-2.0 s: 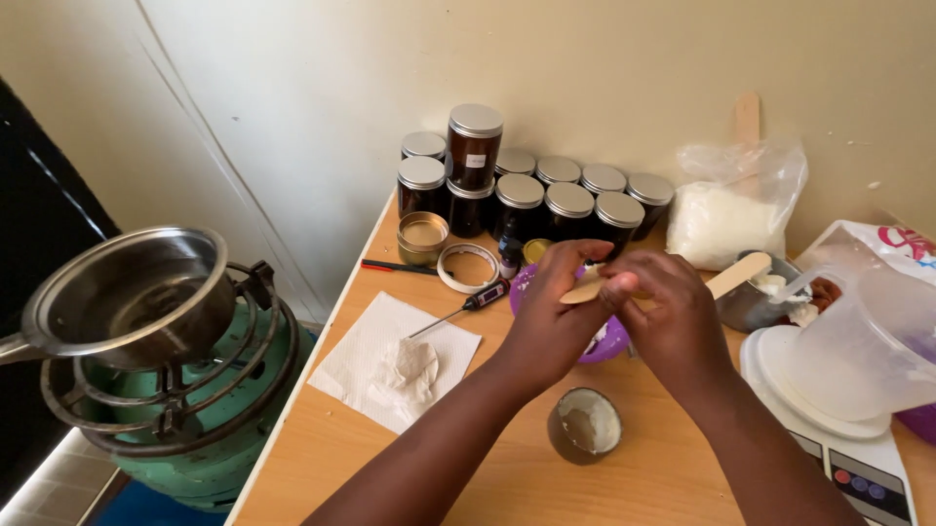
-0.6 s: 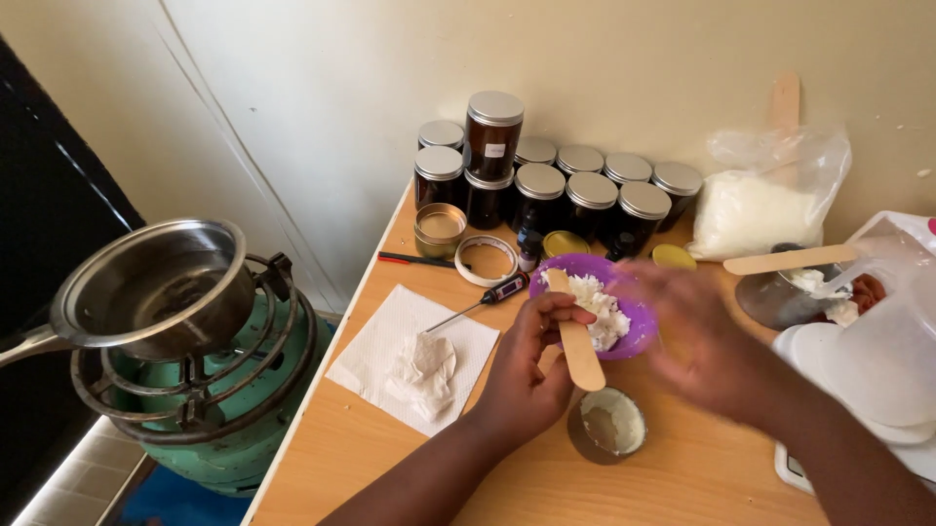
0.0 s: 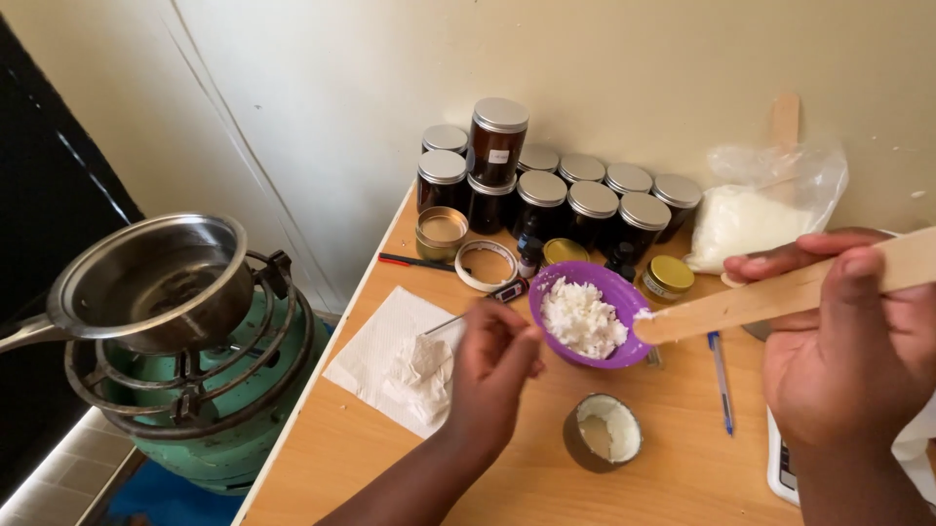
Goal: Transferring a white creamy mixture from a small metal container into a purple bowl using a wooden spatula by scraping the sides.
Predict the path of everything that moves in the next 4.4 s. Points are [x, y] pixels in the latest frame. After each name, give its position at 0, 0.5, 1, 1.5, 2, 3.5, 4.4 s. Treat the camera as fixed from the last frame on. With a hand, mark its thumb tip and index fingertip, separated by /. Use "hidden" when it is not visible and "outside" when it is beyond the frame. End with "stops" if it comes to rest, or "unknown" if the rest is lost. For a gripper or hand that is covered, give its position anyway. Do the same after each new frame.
wooden spatula: [797, 291] [648, 351] [661, 337] [674, 357] [668, 368] [667, 365] [655, 378]
left hand: [534, 335]/[523, 331] [609, 482]/[600, 386] [604, 481]/[601, 385] [597, 479]/[606, 381] [605, 482]/[594, 383] [596, 469]/[605, 390] [593, 471]/[611, 382]
right hand: [860, 256]/[809, 245] [667, 293]/[635, 281] [673, 292]/[657, 265] [749, 335]/[712, 319] [768, 349]/[693, 376] [765, 345]/[703, 369] [721, 394]/[680, 397]

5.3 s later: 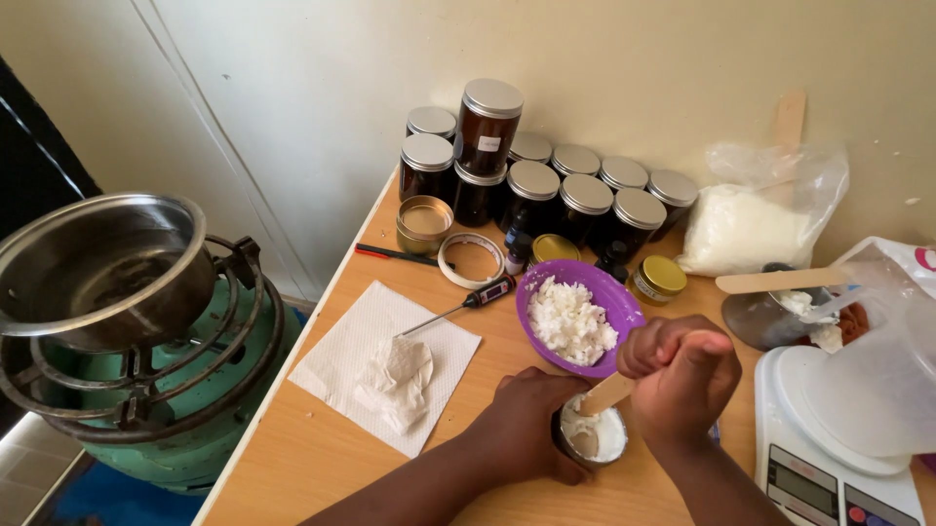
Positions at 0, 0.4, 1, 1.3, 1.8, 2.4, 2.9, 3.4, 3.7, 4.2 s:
wooden spatula: [643, 374] [662, 390] [674, 389] [675, 389] [670, 391] [667, 387] [671, 387] [666, 393] [651, 406] [623, 403]
right hand: [724, 340]/[664, 363] [760, 338]/[689, 386] [777, 379]/[702, 394] [783, 372]/[706, 390] [774, 387]/[699, 395] [774, 364]/[701, 386] [774, 370]/[706, 388] [769, 393]/[694, 402] [731, 442]/[674, 430] [658, 422]/[631, 410]

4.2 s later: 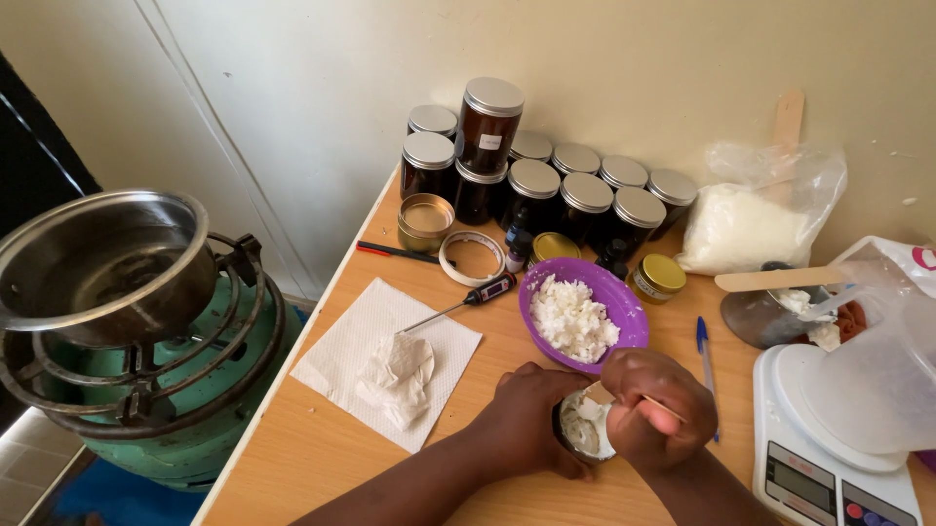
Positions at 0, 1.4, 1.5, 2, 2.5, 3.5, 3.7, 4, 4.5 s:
wooden spatula: [623, 396] [684, 384] [683, 380] [660, 391] [648, 411] [629, 385] [629, 389] [638, 394] [646, 394]
right hand: [658, 414]/[630, 403] [807, 367]/[715, 396] [801, 363]/[714, 396] [766, 401]/[686, 404] [713, 451]/[663, 428] [700, 379]/[648, 391] [687, 384]/[640, 403] [716, 366]/[662, 399] [743, 401]/[672, 408]

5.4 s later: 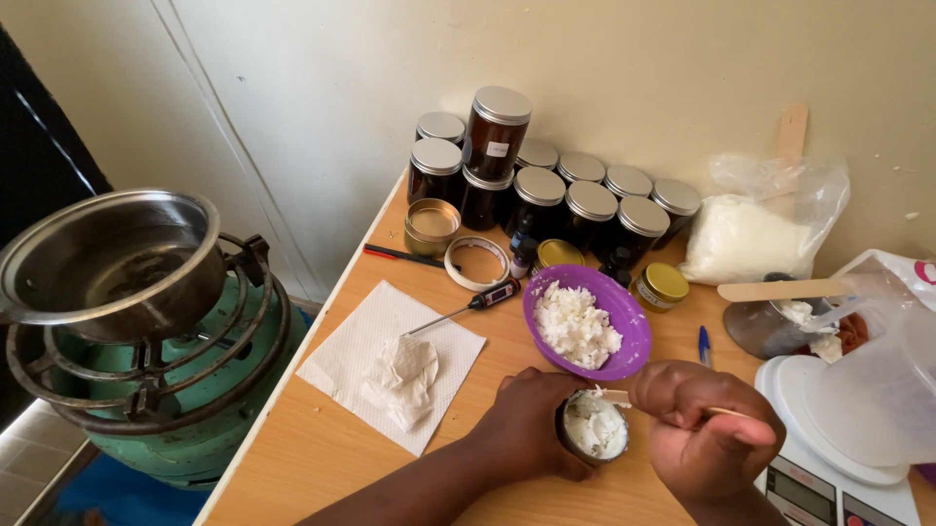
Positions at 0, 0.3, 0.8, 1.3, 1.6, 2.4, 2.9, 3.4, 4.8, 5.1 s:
wooden spatula: [661, 403] [665, 400] [659, 396] [640, 391] [692, 382] [660, 413] [637, 391] [681, 383] [698, 384] [692, 381]
left hand: [589, 480]/[601, 388] [588, 482]/[603, 388] [586, 483]/[600, 390] [598, 500]/[599, 385] [596, 496]/[588, 386] [583, 485]/[599, 393] [591, 504]/[598, 386] [587, 481]/[601, 392] stops
right hand: [760, 431]/[688, 426] [760, 426]/[687, 417] [754, 420]/[682, 414] [717, 373]/[664, 398] [825, 386]/[737, 396] [713, 439]/[661, 434] [716, 366]/[662, 394] [764, 380]/[701, 400] [794, 357]/[726, 384] [772, 359]/[710, 388]

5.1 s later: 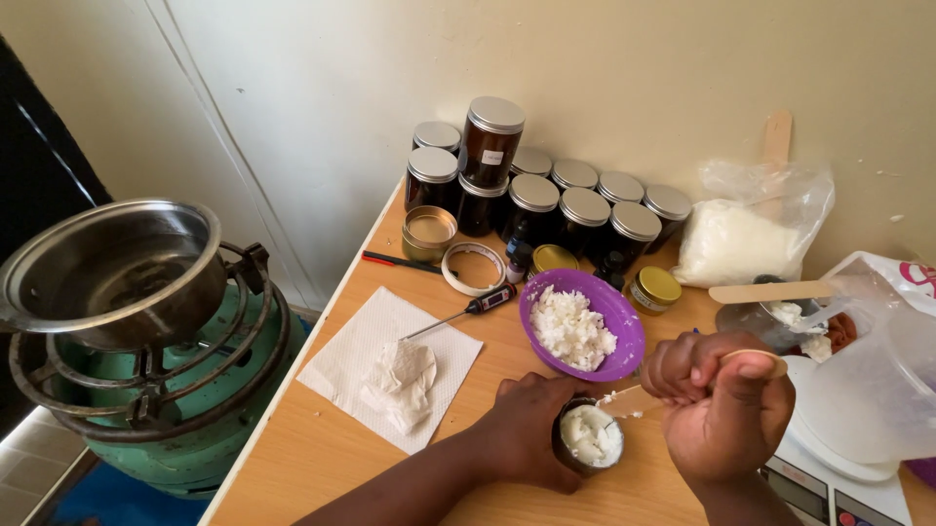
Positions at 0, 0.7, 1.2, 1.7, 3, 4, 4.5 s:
wooden spatula: [680, 378] [678, 379] [667, 398] [646, 421] [677, 391] [687, 375] [688, 383]
left hand: [580, 486]/[596, 395] [585, 498]/[581, 389] [577, 506]/[587, 394] [572, 492]/[589, 403] [567, 480]/[593, 391] [584, 486]/[589, 393] [584, 483]/[589, 398]
right hand: [754, 356]/[698, 386] [748, 363]/[694, 389] [744, 401]/[687, 412] [686, 467]/[649, 457] [761, 373]/[703, 393] [785, 341]/[718, 365] [791, 374]/[730, 380]

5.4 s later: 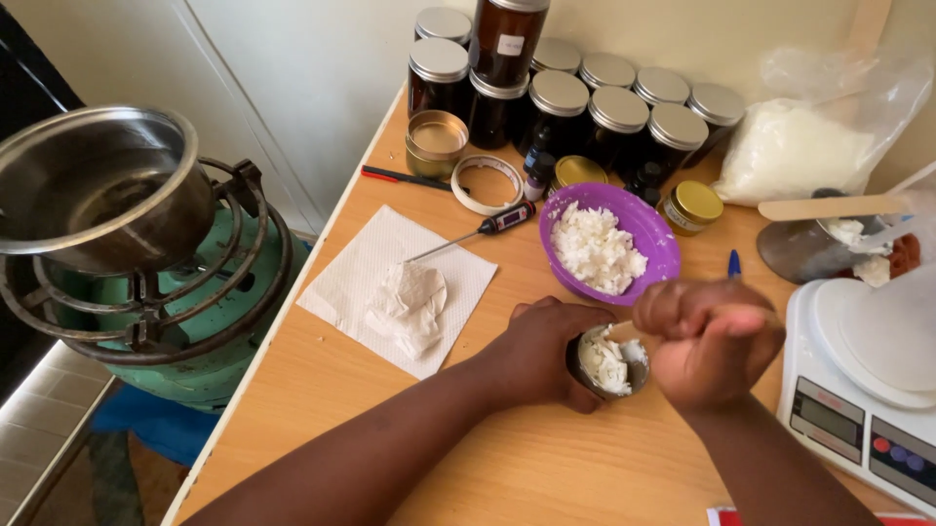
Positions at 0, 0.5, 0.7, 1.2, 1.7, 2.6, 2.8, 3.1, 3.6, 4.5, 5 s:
wooden spatula: [673, 324] [733, 311] [727, 316] [646, 387] [686, 309] [748, 320] [720, 335] [681, 390] [703, 319] [731, 329] [670, 408]
left hand: [592, 413]/[624, 335] [598, 413]/[617, 320] [596, 410]/[616, 332] [587, 409]/[616, 345] [615, 424]/[612, 318] [605, 416]/[610, 328] [607, 416]/[615, 327] [598, 414]/[613, 339] [596, 407]/[613, 324] [602, 427]/[611, 319] [589, 414]/[611, 336]
right hand: [746, 325]/[689, 335] [882, 306]/[767, 325] [846, 316]/[750, 335] [659, 428]/[639, 398] [801, 274]/[718, 302] [905, 326]/[779, 331] [836, 353]/[728, 356] [747, 451]/[666, 403] [835, 314]/[736, 327] [879, 344]/[754, 345] [742, 496]/[666, 431]

